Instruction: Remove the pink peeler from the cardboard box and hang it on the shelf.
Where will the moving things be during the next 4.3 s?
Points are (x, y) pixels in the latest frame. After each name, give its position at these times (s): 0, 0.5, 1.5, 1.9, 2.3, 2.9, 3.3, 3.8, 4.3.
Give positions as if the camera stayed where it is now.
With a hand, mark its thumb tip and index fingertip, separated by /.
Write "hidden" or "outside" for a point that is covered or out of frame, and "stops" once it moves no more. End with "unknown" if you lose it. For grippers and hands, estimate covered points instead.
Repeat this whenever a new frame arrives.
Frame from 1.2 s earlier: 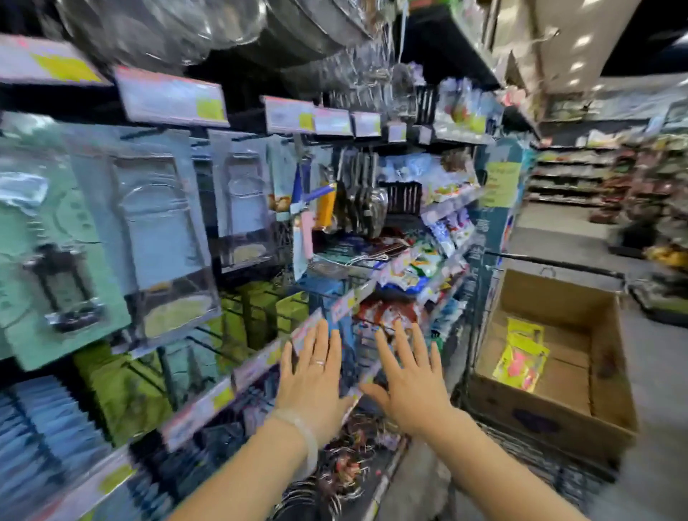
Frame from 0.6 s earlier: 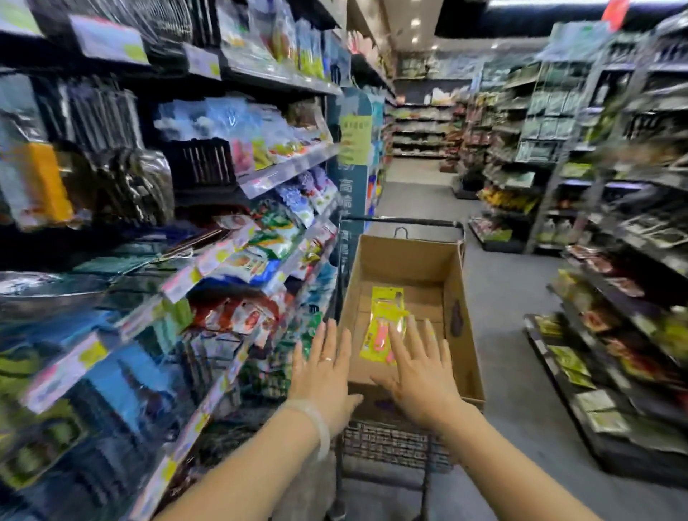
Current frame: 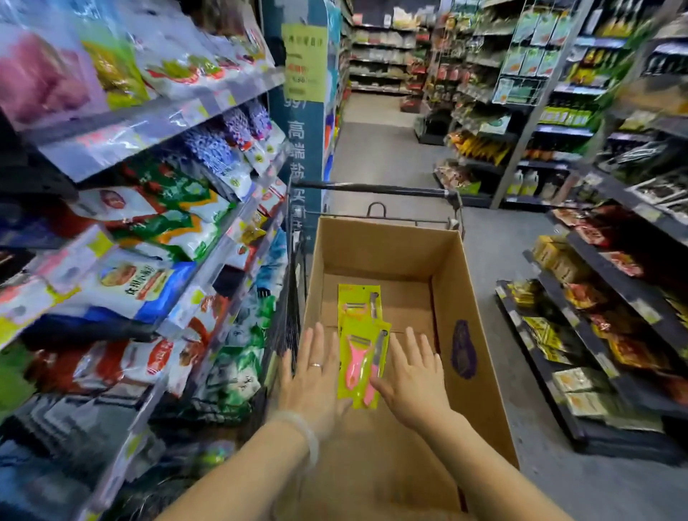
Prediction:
pink peeler and knife set on green card: (362, 360) (363, 361) (331, 271) (324, 281) (324, 281) (253, 282) outside hidden hidden
pink peeler and knife set on green card: (360, 306) (360, 306) (360, 306) (366, 317) (378, 322) (326, 251) (13, 426) hidden hidden
left hand: (354, 384)/(331, 321) (350, 338)/(328, 288) (344, 279)/(302, 255) (338, 286)/(297, 261) (337, 284)/(295, 261) (275, 280)/(195, 263) unknown
right hand: (368, 368)/(393, 325) (344, 359)/(386, 331) (362, 256)/(369, 244) (362, 325)/(382, 310) (370, 330)/(400, 303) (319, 278)/(353, 220) outside/(84, 310) unknown

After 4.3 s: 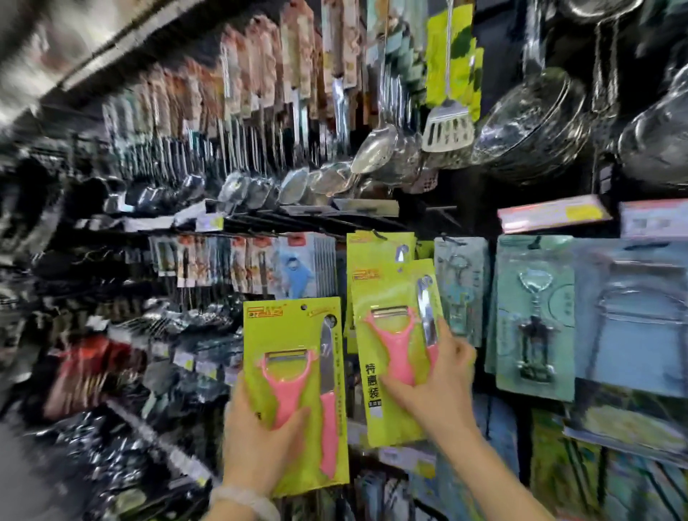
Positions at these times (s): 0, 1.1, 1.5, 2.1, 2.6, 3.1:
pink peeler and knife set on green card: (296, 394) (316, 322) (315, 320) (358, 300) (367, 294) (367, 291)
pink peeler and knife set on green card: (399, 351) (378, 289) (378, 289) hidden hidden hidden
left hand: (316, 408)/(260, 360) (323, 334)/(295, 300) (322, 332)/(297, 296) (367, 312)/(336, 279) (376, 299)/(340, 269) (374, 299)/(337, 269)
right hand: (378, 378)/(434, 315) (357, 310)/(404, 273) (360, 308)/(402, 275) (355, 300)/(382, 253) (361, 287)/(394, 248) (363, 290)/(396, 252)

